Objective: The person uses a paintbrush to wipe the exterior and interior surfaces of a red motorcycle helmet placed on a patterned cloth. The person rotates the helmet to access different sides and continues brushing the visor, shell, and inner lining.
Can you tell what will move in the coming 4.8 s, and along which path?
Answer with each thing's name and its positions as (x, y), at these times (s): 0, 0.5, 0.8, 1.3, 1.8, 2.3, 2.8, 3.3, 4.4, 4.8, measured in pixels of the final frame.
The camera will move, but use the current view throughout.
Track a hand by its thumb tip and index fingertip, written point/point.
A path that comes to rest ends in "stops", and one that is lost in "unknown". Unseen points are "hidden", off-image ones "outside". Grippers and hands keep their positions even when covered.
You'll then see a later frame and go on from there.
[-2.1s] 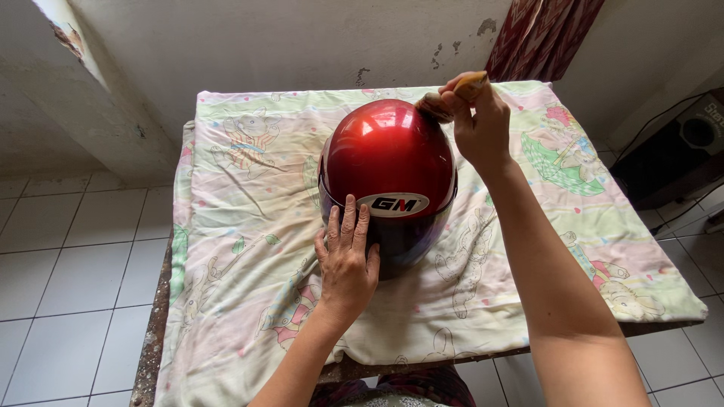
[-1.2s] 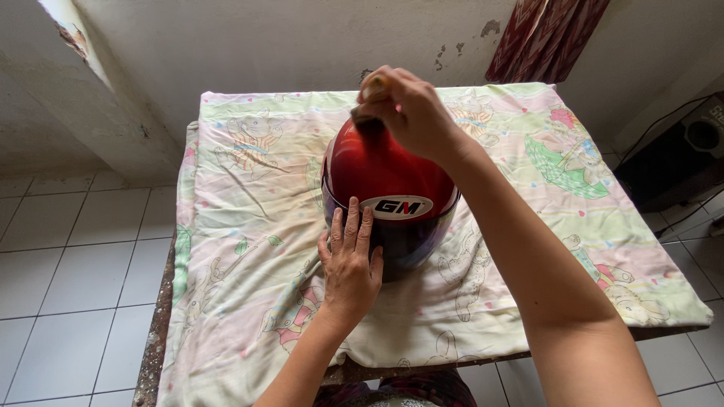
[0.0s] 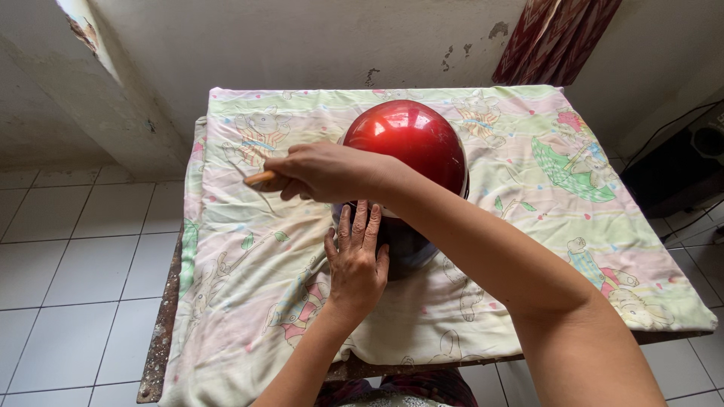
wooden-handled paintbrush: (283, 179) (311, 150) (309, 198) (401, 186) (519, 202) (504, 213) (506, 211) (541, 208) (502, 230) (546, 214)
right hand: (284, 192)/(280, 180) (305, 159)/(309, 148) (308, 212)/(306, 198) (397, 198)/(395, 187) (545, 203)/(549, 194) (541, 211)/(537, 204) (548, 211)/(544, 206) (572, 206)/(572, 204) (527, 238)/(532, 231) (569, 214)/(571, 211)

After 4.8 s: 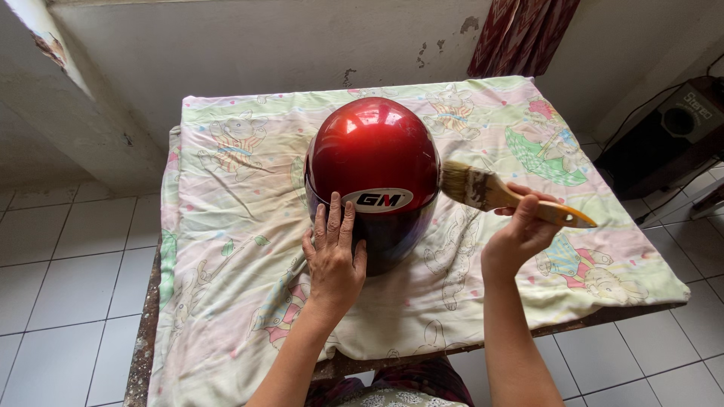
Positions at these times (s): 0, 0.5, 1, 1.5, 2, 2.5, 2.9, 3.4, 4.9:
wooden-handled paintbrush: (511, 199) (484, 211) (500, 201) (483, 223) (491, 240) (457, 258) (502, 222) (469, 245) (433, 209)
right hand: (532, 197)/(535, 195) (513, 218)/(518, 211) (513, 201)/(518, 198) (485, 225)/(497, 221) (506, 246)/(516, 240) (468, 269)/(481, 263) (516, 223)/(520, 219) (490, 251)/(498, 245) (431, 215)/(442, 209)

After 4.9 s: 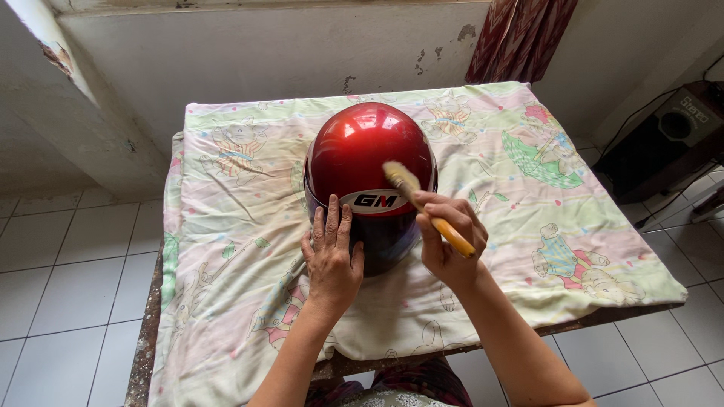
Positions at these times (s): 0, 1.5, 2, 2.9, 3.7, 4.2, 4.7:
red motorcycle helmet: (371, 184) (371, 184) (373, 183) (372, 180) (372, 183) (368, 185) (337, 187)
wooden-handled paintbrush: (428, 207) (433, 142) (456, 116) (449, 115) (441, 215) (439, 219) (427, 213)
left hand: (359, 246)/(346, 205) (360, 246)/(347, 205) (378, 219)/(360, 179) (379, 211)/(362, 176) (358, 191)/(308, 154) (352, 194)/(306, 157) (280, 213)/(259, 185)
right hand: (426, 213)/(437, 207) (434, 139)/(441, 134) (452, 108)/(458, 102) (445, 113)/(451, 109) (428, 178)/(424, 187) (424, 178)/(419, 191) (415, 167)/(407, 184)

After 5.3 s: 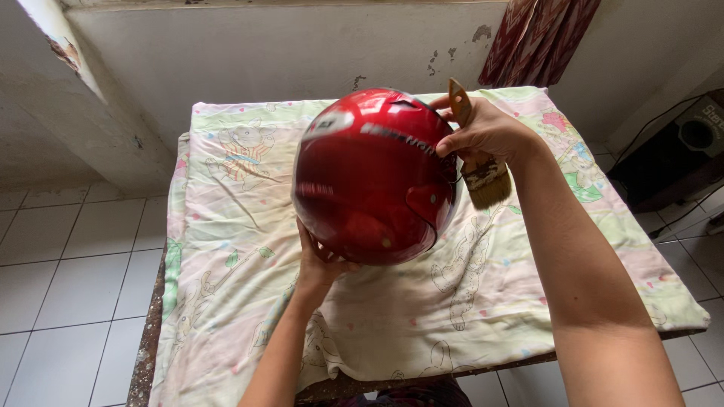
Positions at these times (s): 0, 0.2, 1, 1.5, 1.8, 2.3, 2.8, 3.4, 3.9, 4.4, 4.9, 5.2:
red motorcycle helmet: (376, 177) (378, 187) (380, 192) (373, 194) (370, 196) (383, 201) (379, 203) (379, 203) (380, 203) (377, 201) (370, 200) (368, 198)
wooden-handled paintbrush: (474, 147) (472, 150) (506, 152) (476, 198) (519, 207) (495, 232) (527, 195) (496, 199) (530, 168) (492, 196) (519, 218) (516, 238)
left hand: (353, 267)/(302, 211) (364, 273)/(305, 230) (390, 216)/(352, 145) (385, 221)/(342, 152) (387, 225)/(343, 156) (412, 243)/(377, 170) (411, 244)/(374, 172) (411, 245)/(372, 173) (412, 246)/(374, 175) (406, 239)/(365, 170) (391, 226)/(342, 166) (385, 219)/(340, 163)
right hand: (439, 151)/(428, 114) (438, 165)/(419, 116) (503, 99)/(484, 115) (515, 191)/(511, 189) (541, 196)/(545, 197) (497, 232)/(515, 232) (556, 186)/(555, 187) (495, 200)/(518, 196) (555, 157)/(553, 162) (492, 201)/(513, 195) (547, 211)/(542, 213) (525, 237)/(533, 235)

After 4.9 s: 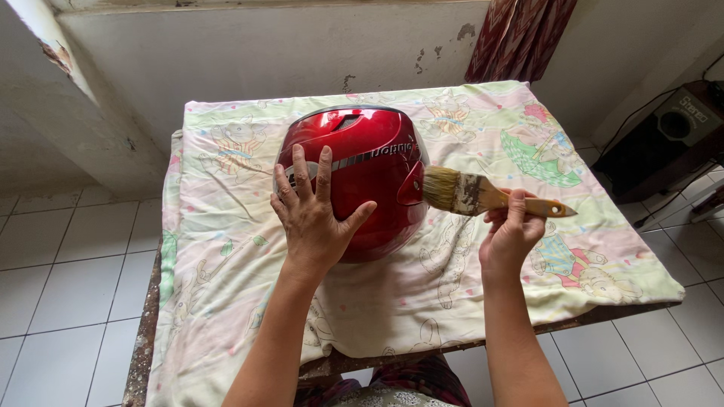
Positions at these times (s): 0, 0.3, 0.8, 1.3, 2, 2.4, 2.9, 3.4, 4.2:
red motorcycle helmet: (354, 183) (353, 181) (361, 181) (374, 180) (367, 180) stops
wooden-handled paintbrush: (494, 199) (490, 214) (486, 222) (500, 233) (515, 227) (440, 267) (490, 219) (477, 201) (511, 193)
left hand: (375, 207)/(327, 151) (369, 201)/(326, 148) (366, 191)/(352, 151) (378, 186)/(366, 146) (379, 188)/(363, 146) (379, 188)/(361, 147) (365, 181)/(364, 149) (371, 186)/(363, 147) (362, 181)/(352, 145)
right hand: (519, 190)/(515, 193) (497, 212)/(505, 211) (517, 218)/(515, 218) (501, 231)/(514, 230) (529, 227)/(538, 225) (433, 276)/(456, 277) (516, 212)/(519, 209) (474, 202)/(491, 201) (538, 189)/(541, 190)

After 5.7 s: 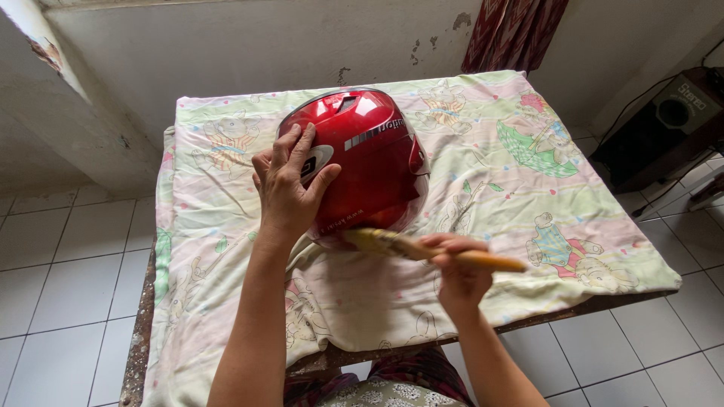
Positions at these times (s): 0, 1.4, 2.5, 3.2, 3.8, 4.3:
red motorcycle helmet: (352, 168) (359, 175) (370, 186) (373, 193) (384, 200) (380, 202)
wooden-handled paintbrush: (432, 251) (488, 231) (497, 202) (438, 180) (501, 103) (416, 115)
left hand: (340, 169)/(312, 130) (356, 189)/(331, 142) (357, 213)/(351, 159) (368, 225)/(349, 170) (393, 236)/(376, 183) (395, 236)/(377, 184)
right hand: (438, 259)/(450, 246) (486, 231)/(499, 229) (513, 208)/(535, 199) (427, 183)/(442, 179) (496, 88)/(510, 87) (405, 105)/(413, 93)

